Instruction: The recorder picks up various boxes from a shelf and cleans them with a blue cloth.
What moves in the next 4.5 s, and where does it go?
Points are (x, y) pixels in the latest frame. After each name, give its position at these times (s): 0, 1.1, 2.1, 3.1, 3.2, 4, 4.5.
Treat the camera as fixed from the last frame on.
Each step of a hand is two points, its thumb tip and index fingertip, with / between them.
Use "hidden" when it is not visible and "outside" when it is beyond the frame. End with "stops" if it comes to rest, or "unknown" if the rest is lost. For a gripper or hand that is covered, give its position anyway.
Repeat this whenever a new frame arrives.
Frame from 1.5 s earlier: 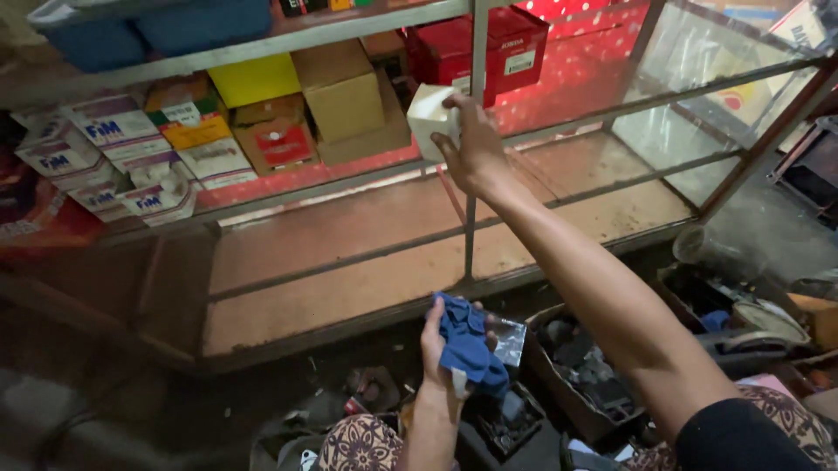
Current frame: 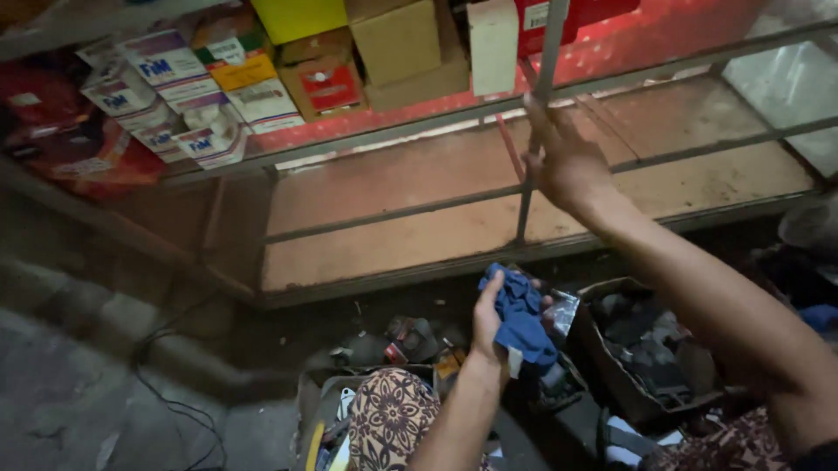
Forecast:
blue cloth: (520, 318) (523, 318) (656, 317) (663, 294) (661, 298) (626, 307) (635, 303)
black and green LED bulb box: (563, 313) (563, 313) (563, 313) (563, 313) (563, 313) (566, 282) (579, 291)
left hand: (496, 271)/(516, 277) (501, 273)/(520, 274) (618, 370)/(598, 309) (511, 303)/(483, 316) (515, 301)/(481, 313) (504, 297)/(550, 279) (518, 296)/(564, 281)
right hand: (530, 157)/(527, 97) (491, 166)/(506, 114) (689, 329)/(665, 292) (666, 299)/(673, 269) (658, 299)/(668, 270) (594, 322)/(617, 288) (609, 330)/(629, 286)

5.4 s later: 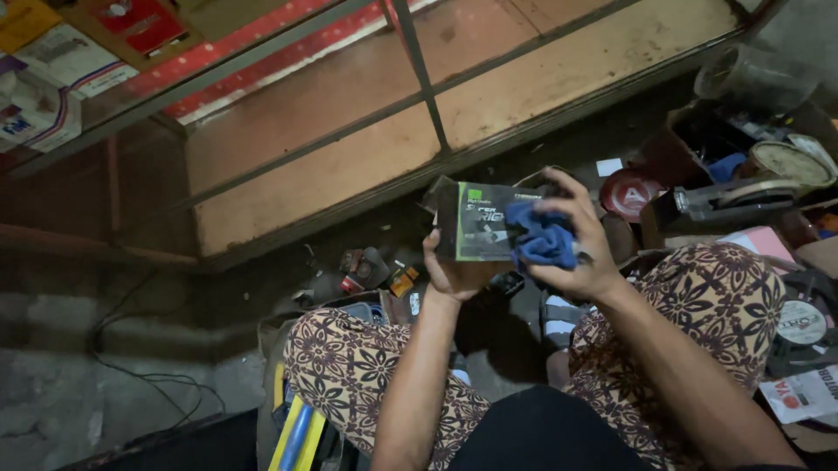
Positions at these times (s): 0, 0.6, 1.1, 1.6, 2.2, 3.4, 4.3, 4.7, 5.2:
blue cloth: (542, 237) (528, 234) (543, 222) (516, 239) (515, 223) (532, 212) (531, 215) (537, 213) (520, 222)
black and green LED bulb box: (486, 222) (493, 236) (498, 243) (479, 233) (471, 222) (476, 216) (484, 250) (483, 247) (498, 241)
left hand: (433, 238)/(475, 208) (462, 242)/(505, 230) (465, 256)/(507, 234) (449, 241)/(493, 219) (437, 231)/(473, 207) (432, 231)/(473, 201) (455, 260)/(493, 238) (455, 253)/(488, 235) (490, 248)/(499, 216)
right hand: (521, 267)/(533, 204) (500, 247)/(509, 210) (517, 223)/(526, 200) (494, 257)/(498, 225) (492, 241)/(498, 214) (510, 223)/(519, 198) (517, 218)/(520, 202) (524, 212)/(526, 199) (506, 234)/(511, 207)

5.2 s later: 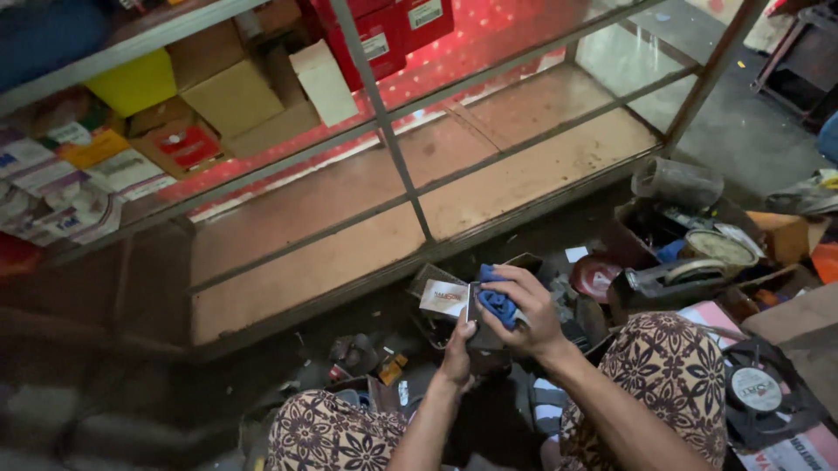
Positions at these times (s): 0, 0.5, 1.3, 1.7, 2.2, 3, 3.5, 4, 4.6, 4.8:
blue cloth: (496, 301) (476, 313) (479, 247) (439, 254) (491, 242) (500, 301) (471, 252) (495, 248) (413, 307) (411, 281)
black and green LED bulb box: (479, 321) (449, 288) (454, 292) (463, 294) (455, 280) (465, 293) (478, 289) (452, 286) (418, 271) (406, 293)
left hand: (471, 327)/(479, 297) (442, 305)/(447, 287) (429, 300)/(455, 287) (441, 306)/(455, 272) (424, 300)/(445, 273) (452, 314)/(439, 270) (461, 303)/(467, 277) (414, 300)/(451, 276) (404, 305)/(429, 289) (390, 303)/(412, 279)
right hand: (485, 312)/(487, 287) (461, 331)/(461, 304) (458, 242)/(457, 228) (414, 258)/(415, 234) (477, 235)/(480, 222) (487, 307)/(495, 282) (449, 266)/(464, 234) (482, 247)/(491, 232) (396, 316)/(406, 293) (395, 287)/(402, 264)

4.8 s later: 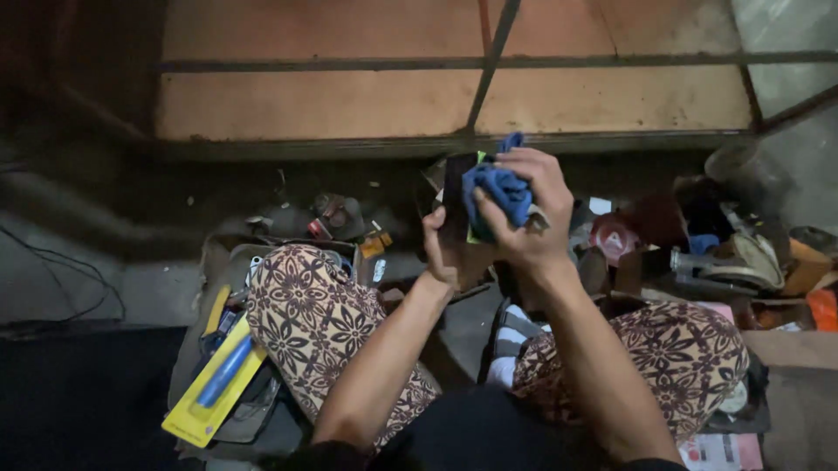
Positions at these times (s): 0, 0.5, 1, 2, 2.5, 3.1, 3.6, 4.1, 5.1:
blue cloth: (498, 192) (503, 212) (515, 142) (579, 209) (586, 175) (575, 166) (542, 210) (578, 189) (536, 208)
black and green LED bulb box: (463, 199) (481, 187) (481, 197) (482, 185) (491, 202) (487, 202) (458, 172) (490, 196) (481, 218)
left hand: (442, 202)/(475, 185) (440, 204)/(456, 191) (464, 212)/(473, 172) (475, 197)/(422, 153) (499, 221)/(441, 151) (497, 214)/(441, 155) (442, 184)/(411, 161) (499, 208)/(458, 161) (455, 214)/(481, 163)
right hand: (474, 192)/(497, 168) (483, 210)/(498, 204) (492, 140)/(507, 127) (548, 205)/(584, 188) (563, 163)/(587, 146) (559, 151)/(576, 141) (523, 200)/(536, 186) (565, 173)/(584, 169) (508, 200)/(522, 176)

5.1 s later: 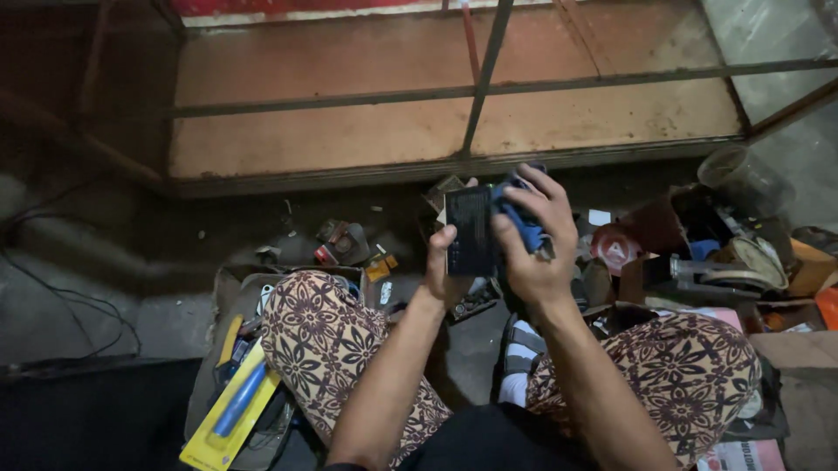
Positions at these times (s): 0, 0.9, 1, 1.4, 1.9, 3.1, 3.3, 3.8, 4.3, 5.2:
blue cloth: (522, 217) (515, 247) (503, 255) (535, 242) (595, 262) (548, 249) (554, 233) (537, 232) (520, 218) (509, 266)
black and green LED bulb box: (474, 232) (462, 238) (452, 235) (471, 241) (521, 248) (476, 237) (480, 236) (474, 249) (475, 253) (471, 246)
left hand: (448, 229)/(471, 180) (432, 240)/(444, 187) (425, 224)/(450, 205) (405, 241)/(445, 189) (462, 235)/(452, 180) (428, 201)/(439, 183) (430, 189)/(456, 192) (422, 214)/(476, 222) (443, 219)/(481, 194) (418, 246)/(459, 185)
right hand: (495, 211)/(506, 188) (498, 234)/(510, 229) (487, 241)/(495, 234) (521, 219)/(529, 205) (556, 251)/(601, 224) (523, 230)/(542, 222) (536, 204)/(532, 197) (516, 218)/(525, 210) (501, 202)/(510, 195) (473, 273)/(484, 259)

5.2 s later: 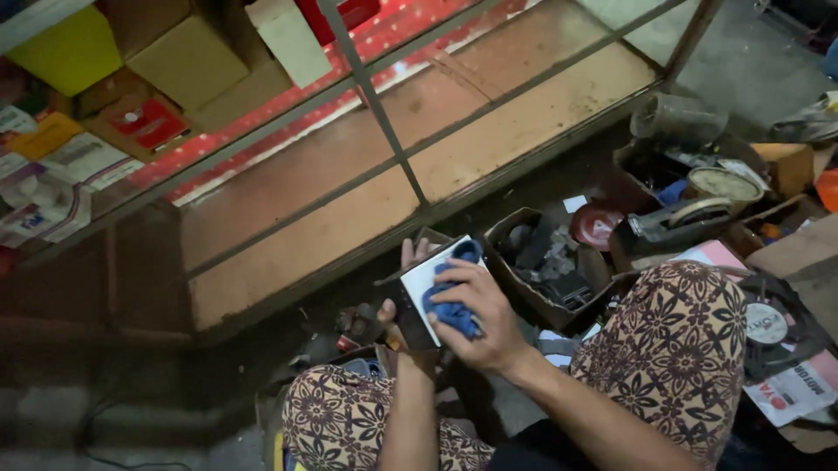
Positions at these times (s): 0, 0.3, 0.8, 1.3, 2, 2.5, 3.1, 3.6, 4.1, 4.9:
blue cloth: (453, 298) (484, 263) (453, 316) (509, 308) (469, 259) (505, 242) (528, 282) (530, 273) (546, 246) (521, 283)
black and green LED bulb box: (435, 290) (439, 310) (433, 295) (447, 282) (471, 300) (517, 305) (522, 331) (544, 341) (476, 252) (455, 274)
left hand: (386, 311)/(406, 243) (390, 316)/(403, 249) (401, 318)/(400, 248) (456, 331)/(401, 253) (511, 329)/(432, 262) (540, 362)/(493, 278) (540, 369)/(501, 285) (546, 384)/(547, 319) (458, 275)/(442, 287) (433, 275)/(428, 278)
right hand: (425, 317)/(429, 301) (464, 260)/(467, 247) (428, 326)/(432, 310) (493, 289)/(493, 282) (455, 273)/(461, 251) (487, 250)/(493, 235) (513, 287)/(516, 261) (526, 296)/(514, 267) (518, 242)/(545, 234) (502, 279)/(509, 274)

